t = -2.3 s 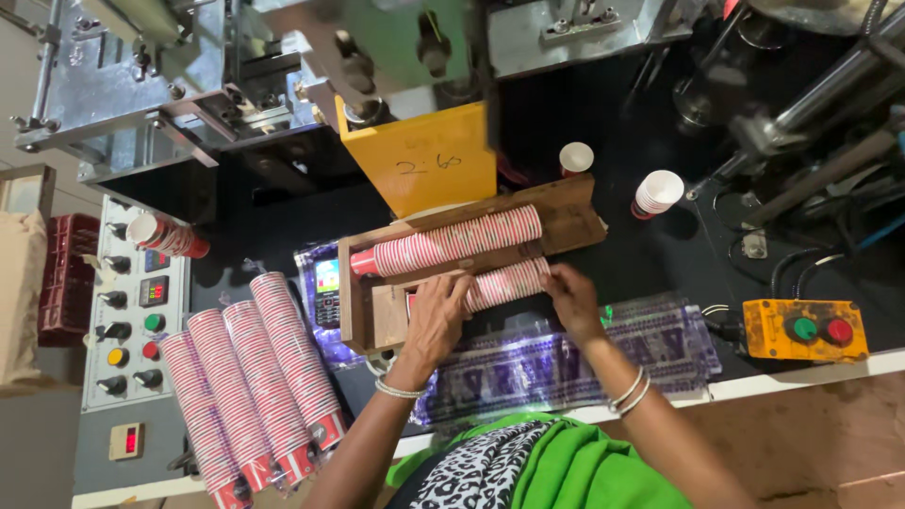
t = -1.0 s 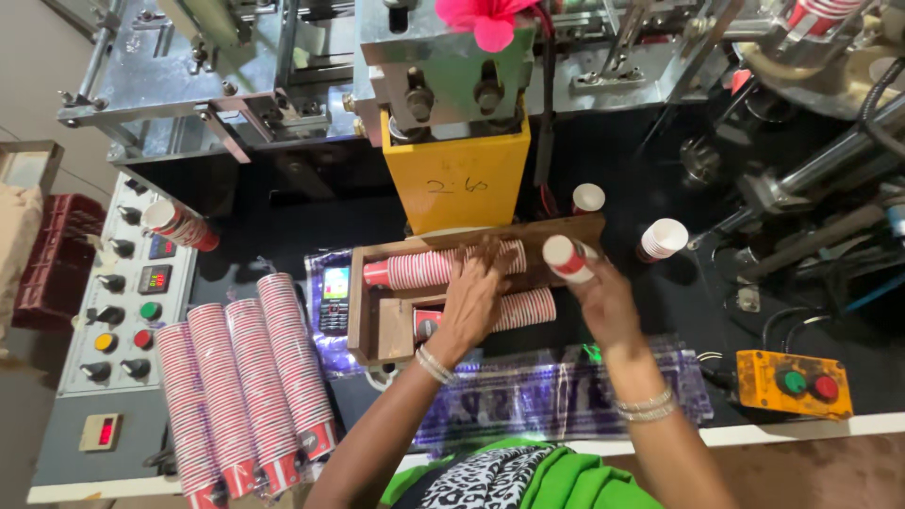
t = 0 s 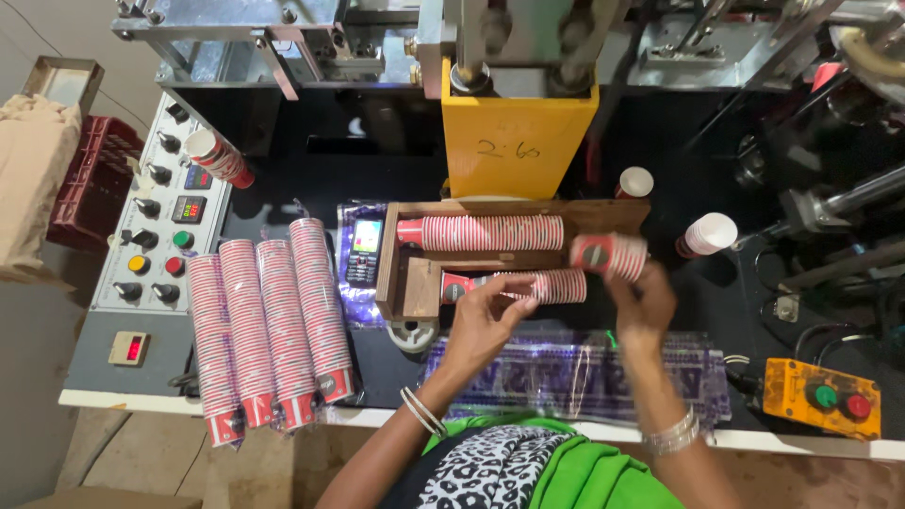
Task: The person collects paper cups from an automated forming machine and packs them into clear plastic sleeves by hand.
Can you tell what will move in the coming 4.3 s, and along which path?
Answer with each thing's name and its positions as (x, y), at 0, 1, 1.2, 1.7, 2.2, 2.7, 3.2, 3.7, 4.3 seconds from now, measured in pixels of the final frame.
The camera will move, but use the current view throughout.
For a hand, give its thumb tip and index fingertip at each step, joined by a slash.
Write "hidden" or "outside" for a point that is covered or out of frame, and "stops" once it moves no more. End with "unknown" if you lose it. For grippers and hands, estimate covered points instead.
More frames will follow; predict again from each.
medium stack of red paper cups: (515, 287) (538, 277) (535, 276) (519, 279) stops
short stack of red paper cups: (706, 236) (709, 255) (618, 271) hidden hidden hidden hidden hidden hidden
single red paper cup: (633, 185) (633, 185) (633, 185) (633, 185) (643, 252) (603, 274) (613, 283) (602, 288) (587, 284)
single red paper cup: (455, 287) (451, 270) (463, 271) (486, 296) (566, 240) (544, 235) (457, 278) (480, 309) (491, 282)
left hand: (529, 303)/(528, 279) (457, 283)/(455, 253) (475, 284)/(471, 246) (486, 296)/(485, 269) (555, 241)/(557, 237) (538, 223)/(545, 223) (479, 275)/(471, 261) (487, 285)/(483, 259) (479, 279)/(477, 280)
right hand: (611, 273)/(620, 257) (707, 266)/(720, 265) (631, 275)/(635, 284) (665, 202)/(658, 172) (684, 234)/(650, 223) (612, 282)/(615, 254) (633, 282)/(625, 299) (628, 278)/(623, 299) (605, 277)/(602, 286)

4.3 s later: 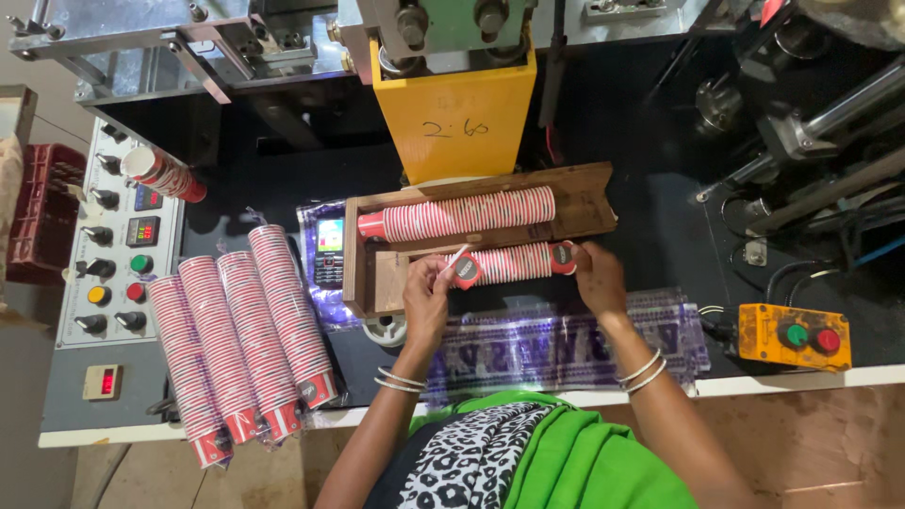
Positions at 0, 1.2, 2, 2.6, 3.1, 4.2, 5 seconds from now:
single red paper cup: (563, 257) (583, 115) (583, 131) stops
single red paper cup: (465, 269) (425, 273) stops
long stack of red paper cups: hidden outside outside (700, 180) (539, 302) stops
clear plastic sleeve with purple print: (559, 348) (559, 348) (559, 348) (559, 348) (559, 348) (573, 367) (559, 362)
left hand: (449, 269)/(447, 271) (473, 280)/(477, 272) (422, 274)/(430, 265) (447, 369)/(454, 363) (489, 403)/(512, 373) (540, 370)/(549, 357) (555, 368)/(569, 335)
right hand: (576, 249)/(576, 258) (583, 121)/(585, 97) outside (564, 269)/(573, 249) (592, 342)/(612, 321) (671, 355)/(674, 351) (643, 351)/(639, 346)

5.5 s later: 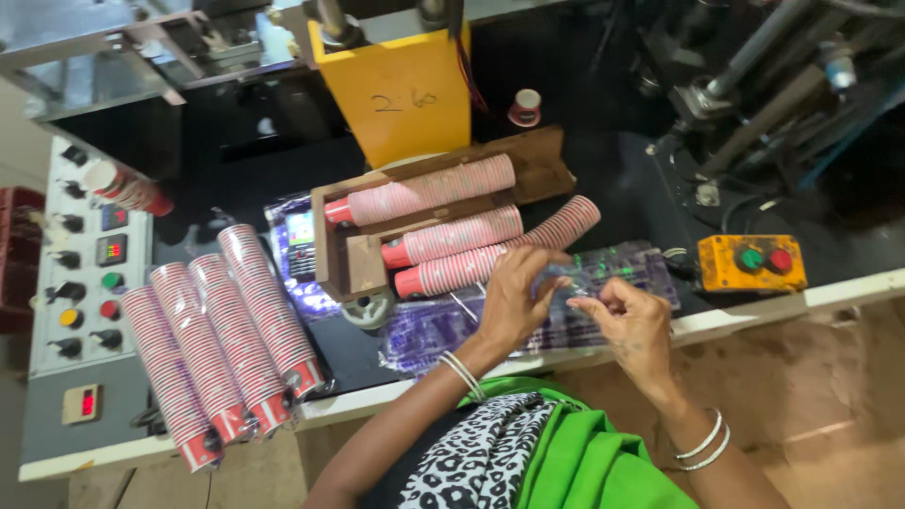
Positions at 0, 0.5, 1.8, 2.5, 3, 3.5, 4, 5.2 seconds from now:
long stack of red paper cups: (421, 192) (421, 192) (421, 192) (426, 203) (482, 238) (481, 307) (474, 314) (512, 385)
clear plastic sleeve with purple print: (523, 308) (509, 320) (535, 295) (424, 289) (395, 268) (373, 279) (428, 234) (505, 403)
left hand: (565, 284)/(558, 272) (529, 299)/(524, 293) (547, 269)/(550, 262) (387, 222)/(382, 229) (394, 198)/(393, 197) (395, 185)/(381, 179) (452, 307)/(454, 305) (474, 294)/(489, 285)
right hand: (576, 299)/(599, 308) (533, 321)/(535, 320) (574, 273)/(573, 255) (495, 247)/(493, 228) (519, 239)/(484, 254) (478, 225)/(416, 231) (500, 267)/(497, 262) (662, 334)/(647, 310)

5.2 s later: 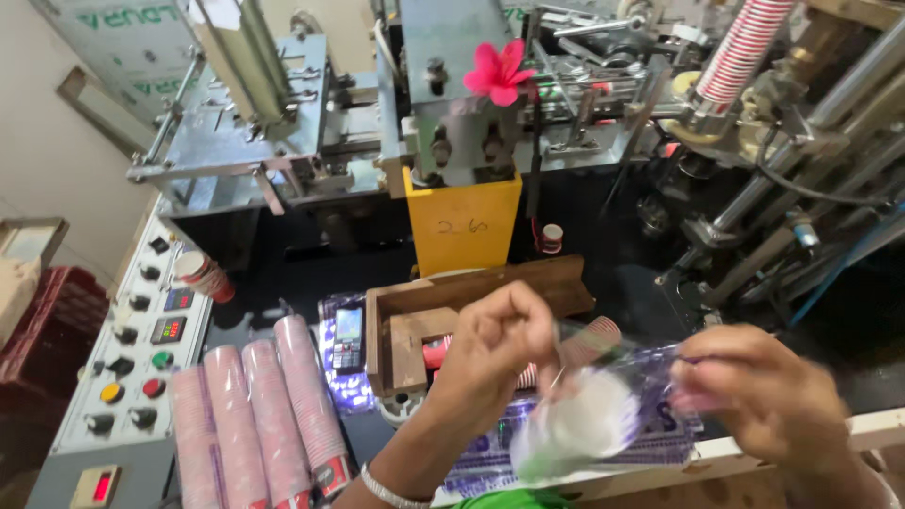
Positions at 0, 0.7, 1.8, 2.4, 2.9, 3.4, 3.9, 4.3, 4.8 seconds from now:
long stack of red paper cups: (573, 424) (710, 362) (533, 412) (520, 433) (505, 401) (265, 387) (277, 380) stops
long stack of red paper cups: (544, 368) (544, 368) (544, 368) (544, 368) (544, 368) (532, 357) (523, 364) (469, 287) (454, 292)
clear plastic sleeve with purple print: (587, 413) (713, 360) (540, 410) (525, 432) (509, 400) (266, 387) (277, 380) stops
left hand: (556, 340)/(561, 339) (710, 434)/(690, 440) (566, 366)/(570, 357) (518, 353)/(510, 341) (427, 393)/(412, 388) (317, 395)/(265, 374) (451, 382)/(467, 342) (443, 315)/(441, 269) (506, 300)/(530, 270)
right hand: (685, 388)/(673, 367) (746, 394)/(733, 374) (598, 351)/(595, 336) (541, 382)/(543, 341) (567, 367)/(564, 367) (554, 340)/(554, 324) (608, 348)/(603, 354) (564, 291)/(569, 280) (541, 289)/(541, 282)

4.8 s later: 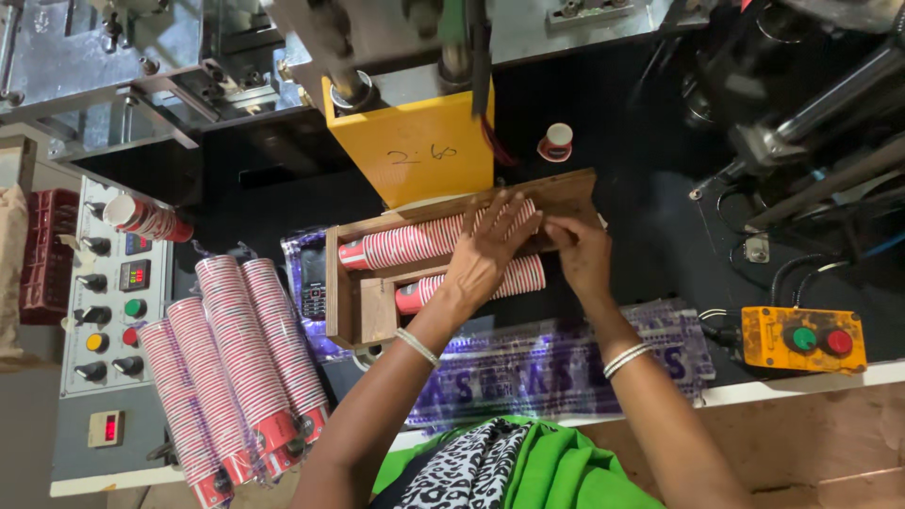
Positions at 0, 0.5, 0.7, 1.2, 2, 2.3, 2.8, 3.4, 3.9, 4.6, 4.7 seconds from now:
long stack of red paper cups: (441, 236) (442, 237) (442, 237) (442, 237) (442, 237) (442, 237) (442, 237) (443, 238) (488, 288) (510, 411) (499, 432)
clear plastic sleeve with purple print: (559, 370) (550, 359) (558, 368) (549, 379) (545, 385) (543, 391) (540, 397) (446, 337) (440, 300) (436, 428) (412, 455)
left hand: (503, 247)/(533, 211) (496, 416)/(511, 353) (493, 403)/(509, 347) (587, 367)/(585, 358) (594, 378)/(586, 369) (576, 369)/(575, 361) (569, 376)/(563, 362) (380, 265)/(373, 274) (402, 238)/(399, 242) (444, 389)/(428, 374) (423, 414)/(407, 390)
right hand: (553, 226)/(554, 215) (643, 350)/(667, 324) (645, 360)/(641, 352) (614, 388)/(638, 354) (596, 371)/(615, 390) (588, 381)/(601, 392) (590, 367)/(588, 352) (513, 276)/(512, 247) (544, 335)/(521, 322) (508, 372)/(484, 332) (484, 384)/(469, 336)

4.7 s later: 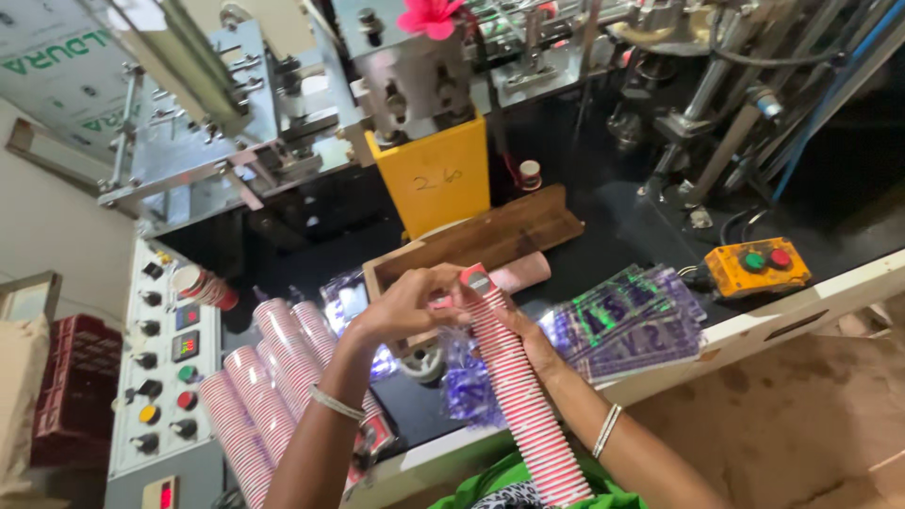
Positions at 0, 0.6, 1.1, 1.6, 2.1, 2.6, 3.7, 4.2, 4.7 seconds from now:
long stack of red paper cups: (520, 382) (506, 452) (499, 470) (577, 392) (608, 332) (666, 400) (794, 197) (580, 439) (554, 410)
clear plastic sleeve with purple print: (460, 346) (334, 293) (443, 364) (577, 382) (612, 333) (680, 386) (801, 204) (583, 450) (556, 420)
left hand: (461, 315)/(447, 303) (438, 317)/(448, 310) (438, 326)/(443, 319) (548, 508)/(552, 501) (672, 387)/(667, 371) (639, 320)/(624, 311) (641, 261)/(645, 291) (644, 399)/(647, 374) (564, 401)/(563, 392)
right hand: (499, 311)/(479, 292) (505, 382)/(466, 373) (477, 392)/(456, 371) (615, 405)/(624, 383) (671, 408)/(661, 395) (736, 341)/(729, 335) (708, 243)/(712, 237) (660, 364)/(642, 338) (611, 404)/(603, 388)

